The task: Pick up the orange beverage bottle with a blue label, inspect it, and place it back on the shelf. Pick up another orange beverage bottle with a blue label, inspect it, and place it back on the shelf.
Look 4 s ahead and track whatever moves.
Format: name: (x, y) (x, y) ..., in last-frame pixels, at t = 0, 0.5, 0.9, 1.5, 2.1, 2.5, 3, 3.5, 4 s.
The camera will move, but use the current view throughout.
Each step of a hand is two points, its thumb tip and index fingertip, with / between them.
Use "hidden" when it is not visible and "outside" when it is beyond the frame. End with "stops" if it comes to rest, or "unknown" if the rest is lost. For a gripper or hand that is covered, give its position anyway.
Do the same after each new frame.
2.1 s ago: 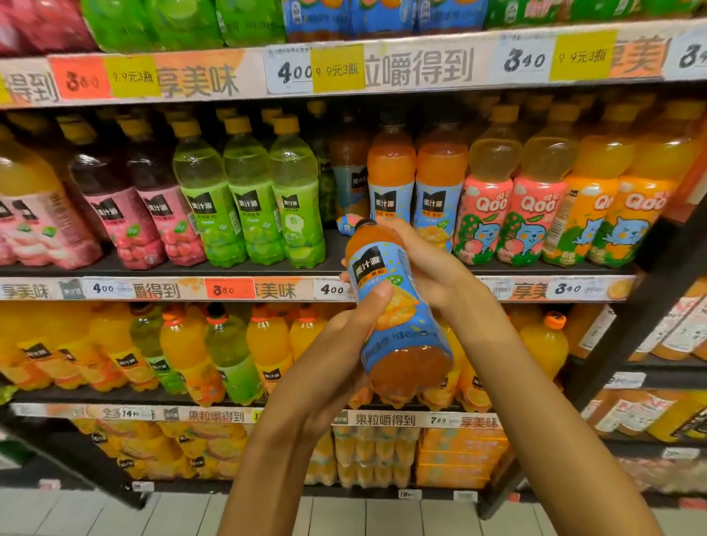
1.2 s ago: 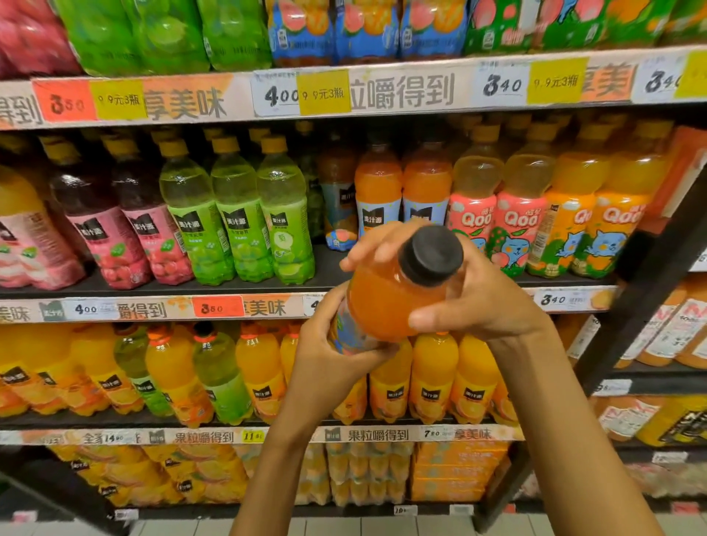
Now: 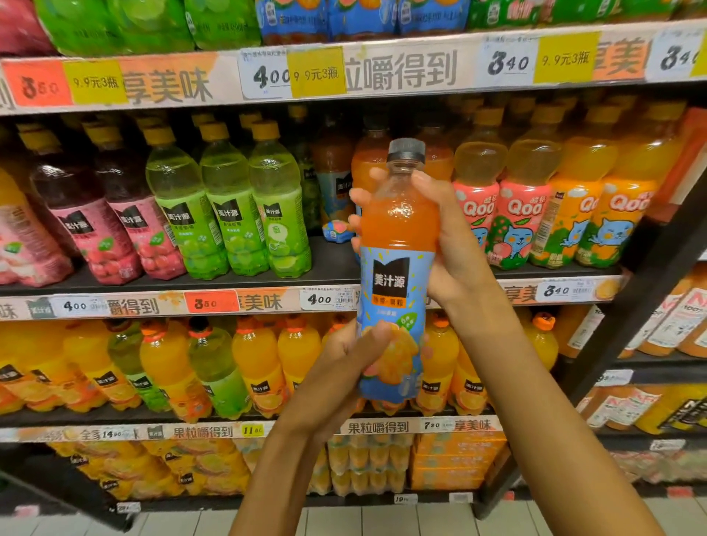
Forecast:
orange drink bottle with blue label: (397, 271) (366, 243) (336, 220) (331, 211) (327, 202) stops
orange drink bottle with blue label: (370, 164) (370, 164) (370, 164) (370, 164) (367, 181) (366, 191) (368, 203) (393, 259) (398, 271)
left hand: (398, 326)/(414, 347) (381, 300)/(372, 275) (360, 282)/(317, 238) (348, 257)/(310, 226) (348, 251)/(313, 237) (344, 264)/(313, 233) (381, 284)/(343, 242) (402, 344)/(405, 355) (387, 303)/(408, 320)
right hand: (401, 232)/(401, 235) (343, 205)/(356, 169) (304, 199)/(332, 156) (321, 179)/(343, 140) (320, 176)/(338, 148) (370, 148)/(396, 153) (356, 179)/(362, 157) (414, 157)/(373, 175) (416, 163)/(394, 178)

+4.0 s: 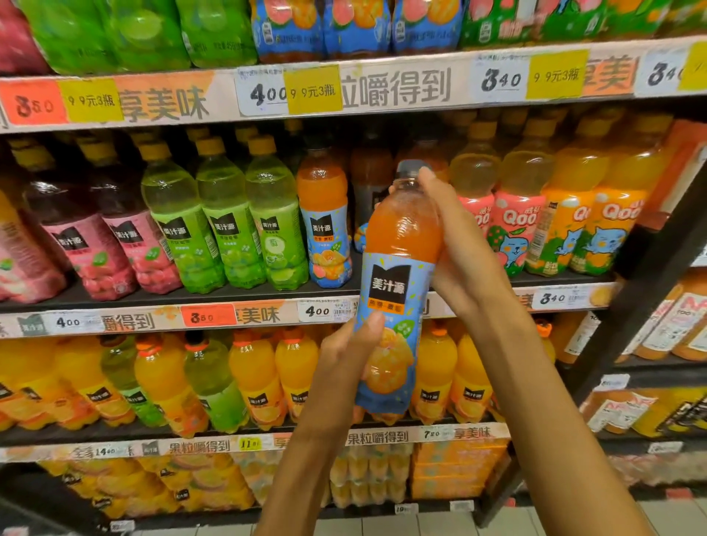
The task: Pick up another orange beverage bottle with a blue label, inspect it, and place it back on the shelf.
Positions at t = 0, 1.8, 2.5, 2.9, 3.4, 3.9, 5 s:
orange drink bottle with blue label: (398, 287) (405, 328) (422, 297) (399, 309) (422, 282) (405, 262) (396, 268)
left hand: (387, 318)/(407, 333) (393, 329)/(440, 331) (437, 366)/(421, 319) (409, 325)/(381, 277) (423, 360)/(412, 296) (378, 293)/(415, 308) (375, 293)/(407, 297)
right hand: (412, 177)/(390, 192) (396, 229)/(374, 248) (430, 209)/(402, 217) (378, 333)/(372, 281) (433, 224)/(392, 196) (428, 173)/(403, 181) (399, 175)/(385, 191)

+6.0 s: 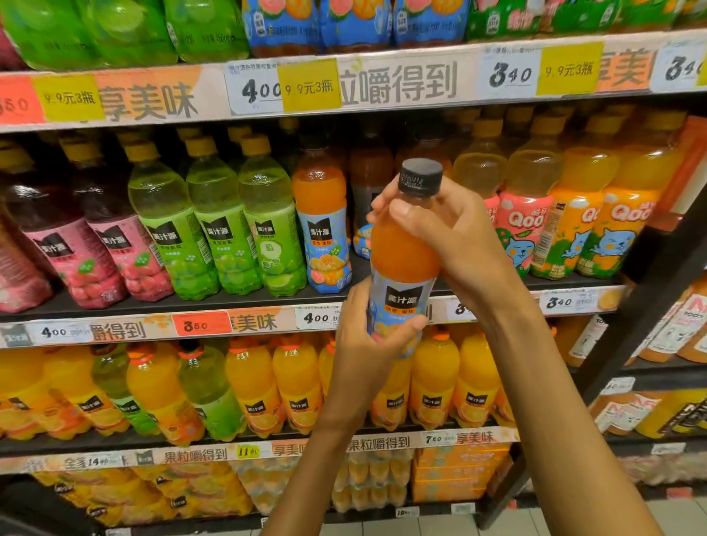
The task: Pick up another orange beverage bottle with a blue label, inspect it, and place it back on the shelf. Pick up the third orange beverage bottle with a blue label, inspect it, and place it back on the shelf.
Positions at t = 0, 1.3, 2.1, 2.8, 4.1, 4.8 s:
orange drink bottle with blue label: (404, 263) (376, 225) (372, 212) stops
orange drink bottle with blue label: (438, 170) (438, 170) (428, 187) (457, 203) (456, 316) (465, 350)
left hand: (425, 313)/(399, 274) (392, 280)/(355, 253) (396, 271)/(350, 245) (435, 287)/(388, 246) (397, 319)/(453, 360) (397, 326)/(456, 355)
right hand: (390, 205)/(387, 193) (378, 192)/(393, 155) (406, 149)/(426, 139) (414, 199)/(426, 169) (431, 190)/(395, 207) (452, 213)/(413, 227)

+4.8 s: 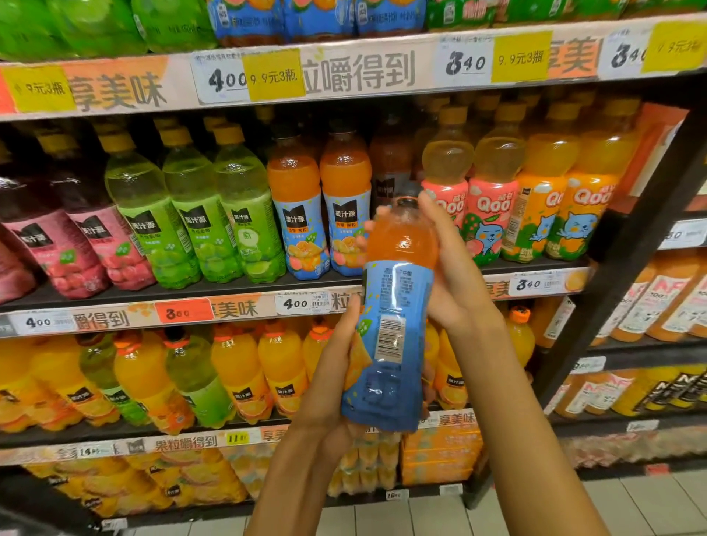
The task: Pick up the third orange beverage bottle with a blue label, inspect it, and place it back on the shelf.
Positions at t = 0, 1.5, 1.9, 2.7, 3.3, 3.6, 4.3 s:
orange drink bottle with blue label: (395, 309) hidden hidden hidden (402, 323) (411, 321) (406, 316)

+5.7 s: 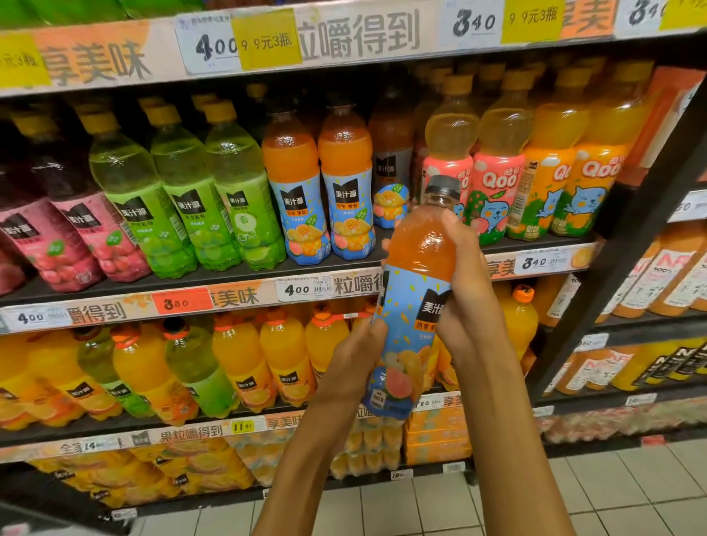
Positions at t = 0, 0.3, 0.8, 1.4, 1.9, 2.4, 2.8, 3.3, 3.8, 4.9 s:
orange drink bottle with blue label: (414, 298) (401, 287) (410, 299) (392, 299) (391, 289) (397, 288) (400, 298) (403, 313) (401, 316) (405, 303)
left hand: (408, 330)/(410, 326) (403, 316)/(406, 324) (401, 338)/(422, 377) (357, 321)/(417, 335) (382, 329)/(398, 318) (372, 321)/(389, 306) (398, 339)/(411, 329) (391, 317)/(415, 339) (371, 316)/(424, 341) (376, 306)/(409, 322)
right hand: (434, 213)/(410, 217) (410, 210)/(400, 209) (422, 220)/(396, 209) (387, 232)/(371, 217) (369, 235)/(370, 213) (374, 290)/(366, 221) (399, 229)/(386, 206) (424, 215)/(397, 226) (439, 213)/(384, 221) (436, 209)/(400, 215)

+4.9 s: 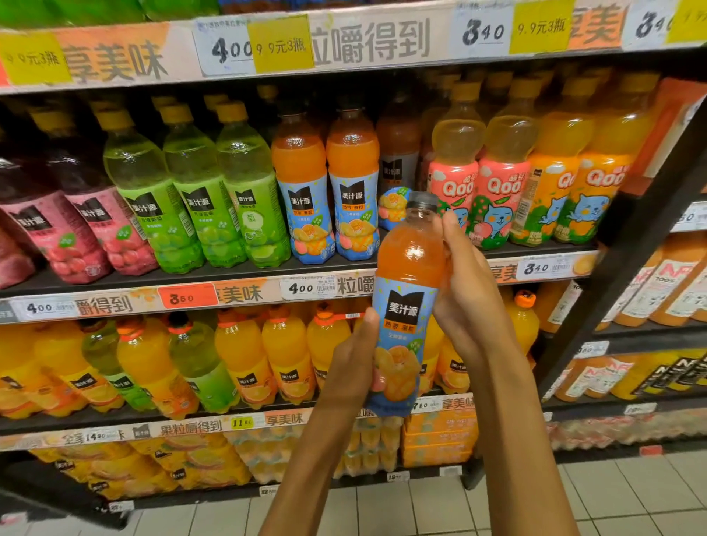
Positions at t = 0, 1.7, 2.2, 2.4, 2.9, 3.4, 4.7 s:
orange drink bottle with blue label: (407, 304) (414, 317) (408, 318) (406, 318) (401, 319) (394, 264) (401, 253)
left hand: (378, 305)/(410, 322) (382, 315)/(430, 327) unknown
right hand: (440, 213)/(405, 217) (451, 221)/(404, 224) unknown

